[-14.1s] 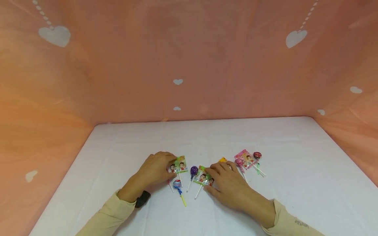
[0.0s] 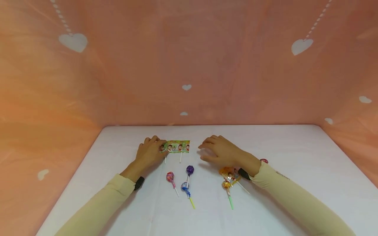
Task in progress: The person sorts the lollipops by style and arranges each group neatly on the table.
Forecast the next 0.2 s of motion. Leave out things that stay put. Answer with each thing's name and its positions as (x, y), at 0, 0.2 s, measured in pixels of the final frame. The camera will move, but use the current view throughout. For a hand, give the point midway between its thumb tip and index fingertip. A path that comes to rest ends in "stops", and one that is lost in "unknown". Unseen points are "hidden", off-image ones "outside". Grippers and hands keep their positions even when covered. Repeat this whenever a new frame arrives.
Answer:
right hand: (198, 154) (210, 161)

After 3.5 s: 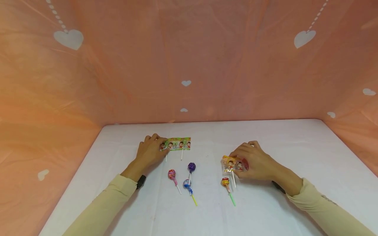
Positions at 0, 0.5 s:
right hand: (231, 165) (223, 162)

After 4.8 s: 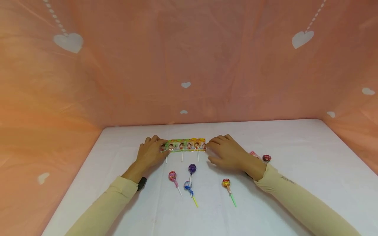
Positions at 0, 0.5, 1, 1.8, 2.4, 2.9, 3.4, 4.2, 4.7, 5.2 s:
pink flat-packet lollipop: (254, 155) hidden hidden (255, 163) (255, 164) (254, 165) (254, 164) (257, 163) (254, 157) (243, 156)
pink round lollipop: hidden hidden hidden (245, 164) (239, 158) stops
right hand: (205, 152) (228, 163) (240, 174) (246, 160) (255, 163) (255, 165) (251, 165) (256, 163) (252, 159) (242, 157)

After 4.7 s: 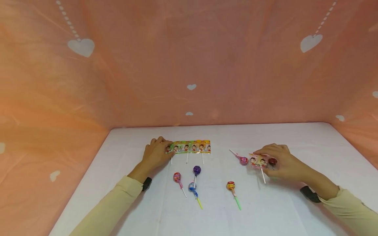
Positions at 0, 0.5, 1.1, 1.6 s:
pink flat-packet lollipop: (259, 161) (248, 158) (237, 149) (233, 145)
right hand: (256, 163) (246, 160) (235, 152) (231, 148)

